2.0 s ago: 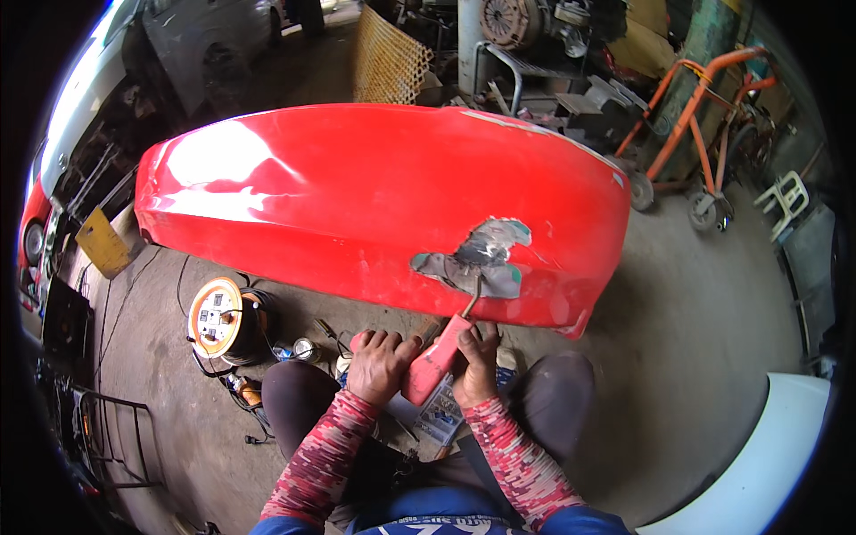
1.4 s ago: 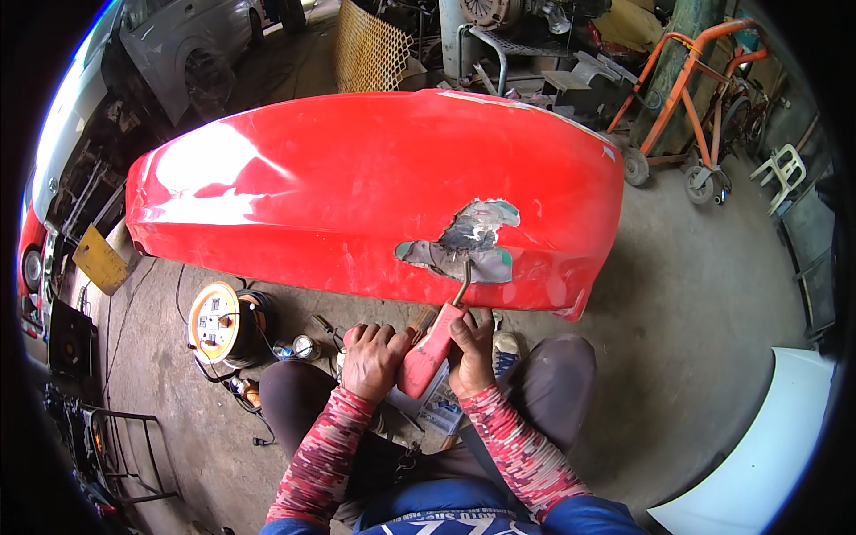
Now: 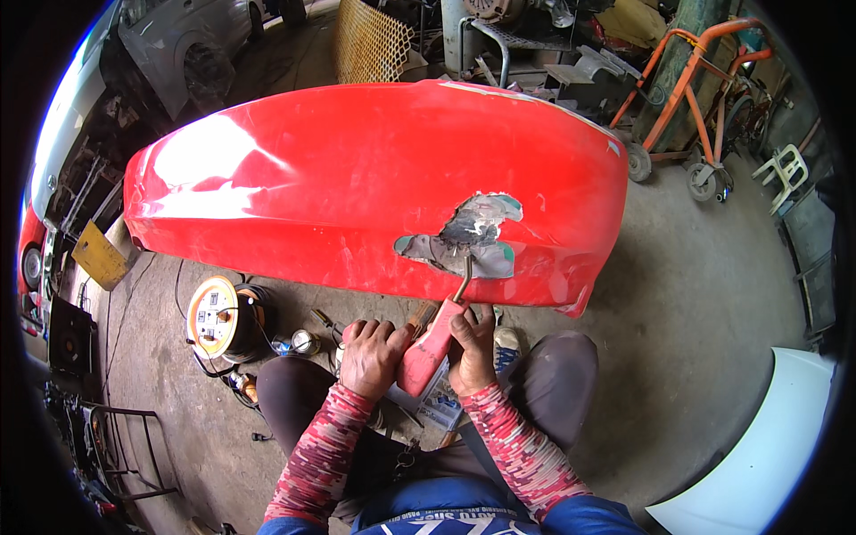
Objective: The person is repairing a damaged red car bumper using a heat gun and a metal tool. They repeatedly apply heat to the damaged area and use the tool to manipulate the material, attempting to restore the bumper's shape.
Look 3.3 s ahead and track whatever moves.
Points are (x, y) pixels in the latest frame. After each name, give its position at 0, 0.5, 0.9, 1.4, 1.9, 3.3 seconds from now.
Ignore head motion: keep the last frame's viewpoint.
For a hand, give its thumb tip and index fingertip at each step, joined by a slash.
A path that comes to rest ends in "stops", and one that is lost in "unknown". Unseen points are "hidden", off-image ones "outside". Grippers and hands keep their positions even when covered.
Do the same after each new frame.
pink hot stapler gun with metal prongs: (427, 349) (427, 350) (426, 351) (385, 385) (365, 376) (388, 390)
left hand: (398, 347)/(407, 331) (398, 347)/(407, 332) (397, 350)/(406, 333) (358, 389)/(365, 368) (344, 388)/(341, 372) (365, 395)/(364, 397)
right hand: (453, 321)/(474, 291) (452, 323)/(476, 291) (452, 324)/(472, 292) (472, 339)/(481, 309) (469, 373)/(471, 366) (485, 392)/(495, 389)

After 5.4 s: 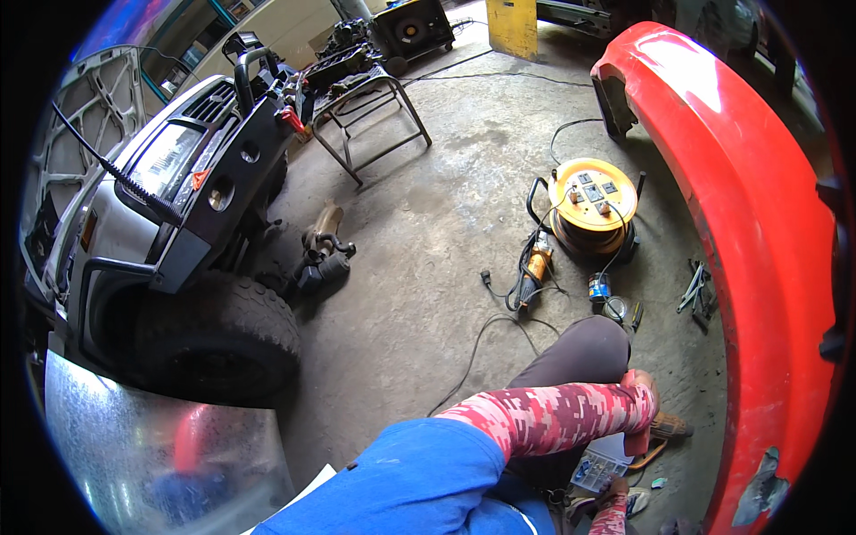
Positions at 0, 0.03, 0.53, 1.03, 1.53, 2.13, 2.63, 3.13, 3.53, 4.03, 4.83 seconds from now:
pink hot stapler gun with metal prongs: (638, 436) (638, 436) (641, 440) (641, 442) (640, 443) (638, 445) (637, 451) (614, 506) outside outside outside
left hand: (614, 388)/(618, 391) (614, 386)/(619, 389) (611, 378)/(615, 378) (608, 370)/(612, 369) (601, 372)/(603, 367) (598, 372)/(598, 364) (625, 442)/(629, 432) (617, 494)/(634, 493) outside outside (652, 493)/(668, 484)
right hand: (619, 467)/(614, 468) (619, 468)/(614, 469) (621, 468)/(619, 468) (614, 468)/(613, 472) (602, 472)/(600, 473) (604, 476)/(601, 478) (634, 474)/(627, 479) outside outside (688, 527)/(691, 521) (665, 496)/(668, 494)

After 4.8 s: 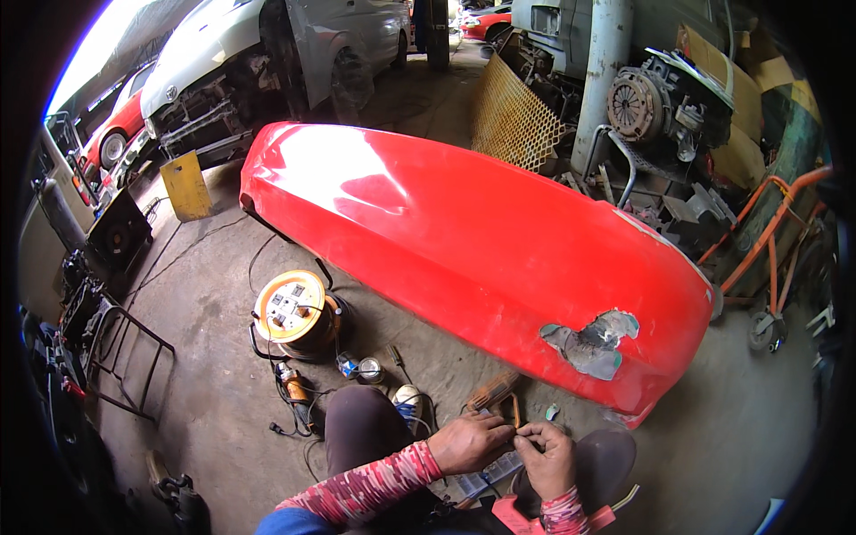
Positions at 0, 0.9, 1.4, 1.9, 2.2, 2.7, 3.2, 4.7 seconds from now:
left hand: (505, 449)/(508, 432) (504, 457)/(496, 446) (504, 462)/(498, 451) (503, 464)/(495, 456) (504, 457)/(504, 442) (507, 435)/(506, 436) (502, 438)/(503, 441) (503, 441)/(501, 449)
right hand: (517, 439)/(520, 435) (513, 442)/(513, 448) (512, 450)/(515, 453) (511, 452)/(513, 457) (513, 444)/(514, 451) (512, 438)/(514, 441) (513, 437)/(516, 435) (510, 441)/(511, 439)

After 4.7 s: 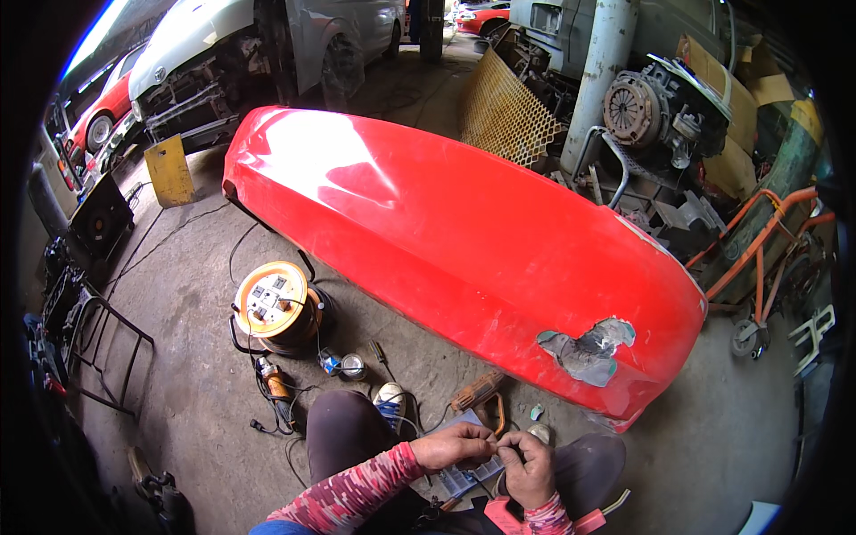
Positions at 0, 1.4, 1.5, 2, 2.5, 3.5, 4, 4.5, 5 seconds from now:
pink hot stapler gun with metal prongs: (524, 522) (555, 483) (536, 468) (494, 467) (474, 462) (400, 460) (423, 496) (413, 494) (406, 491)
small metal wire staple: (498, 445) hidden hidden hidden hidden (623, 448) (612, 462) (609, 468) (604, 466)
left hand: (495, 447)/(493, 455) (521, 502)/(537, 446) (512, 493)/(521, 442) (488, 501)/(493, 457) (484, 490)/(489, 450) (415, 497)/(414, 472) (438, 511)/(439, 488) (426, 507)/(428, 481) (413, 498)/(418, 479)
right hand: (502, 446)/(503, 445) outside outside (505, 489)/(506, 483) (492, 501)/(492, 491) (613, 454)/(618, 439) (610, 473)/(611, 452) (606, 481)/(606, 459) (602, 479)/(599, 460)

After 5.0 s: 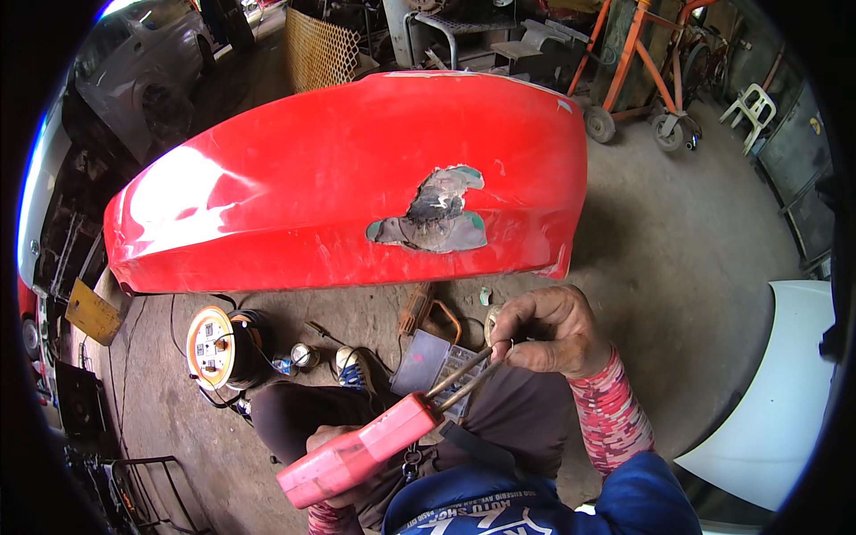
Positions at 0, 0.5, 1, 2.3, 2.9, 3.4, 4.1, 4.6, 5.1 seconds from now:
pink hot stapler gun with metal prongs: (362, 448) (362, 445) (377, 438) (397, 435) (401, 437) (401, 444) (404, 392) (408, 379) (410, 366)
small metal wire staple: (506, 342) (494, 338) (506, 350) (505, 333) (497, 328) (499, 328) (416, 261) (425, 264) (421, 252)
left hand: (368, 453)/(370, 431) (382, 446)/(373, 435) (391, 466)/(390, 437) (397, 465)/(404, 428) (402, 461)/(399, 429) (419, 463)/(415, 436) (381, 406)/(373, 388) (385, 385)/(380, 369) (381, 376)/(379, 361)
right hand: (511, 358)/(495, 337) (498, 348)/(483, 330) (511, 363)/(504, 341) (506, 343)/(499, 329) (509, 323)/(498, 317) (505, 319)/(497, 315) (429, 261)/(413, 254) (427, 296)/(419, 254) (429, 280)/(428, 257)

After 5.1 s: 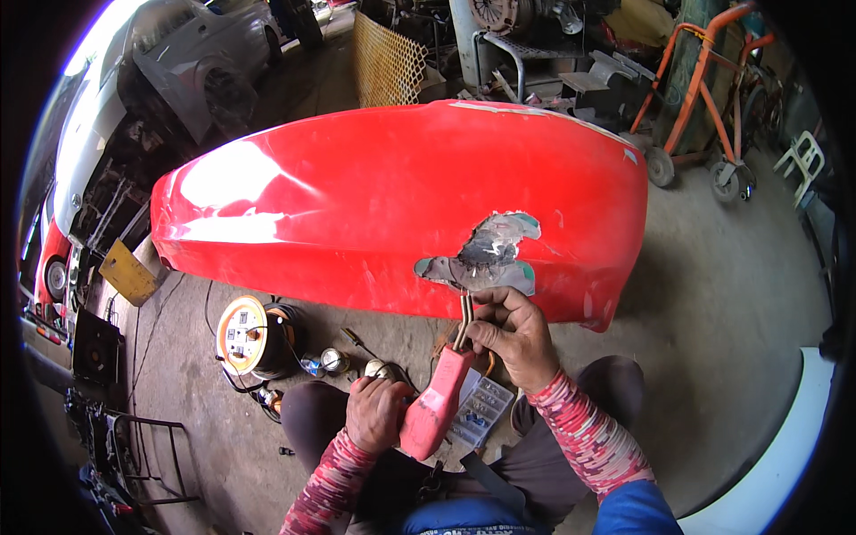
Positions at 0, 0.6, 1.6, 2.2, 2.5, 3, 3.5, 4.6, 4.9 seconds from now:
pink hot stapler gun with metal prongs: (436, 401) (457, 386) (466, 383) (467, 380) (468, 380) stops
small metal wire staple: (467, 293) (490, 272) stops
left hand: (406, 403)/(407, 389) (426, 389)/(427, 376) (436, 386)/(436, 376) (438, 383)/(438, 370) (440, 385)/(440, 370) (442, 386)/(441, 374) (447, 389)/(445, 379) stops
right hand: (470, 323)/(474, 298) (494, 328)/(482, 327) (462, 348)/(464, 335) (463, 342)/(464, 331) (466, 342)/(465, 331) (466, 341)/(464, 335) (468, 339)/(466, 351) stops

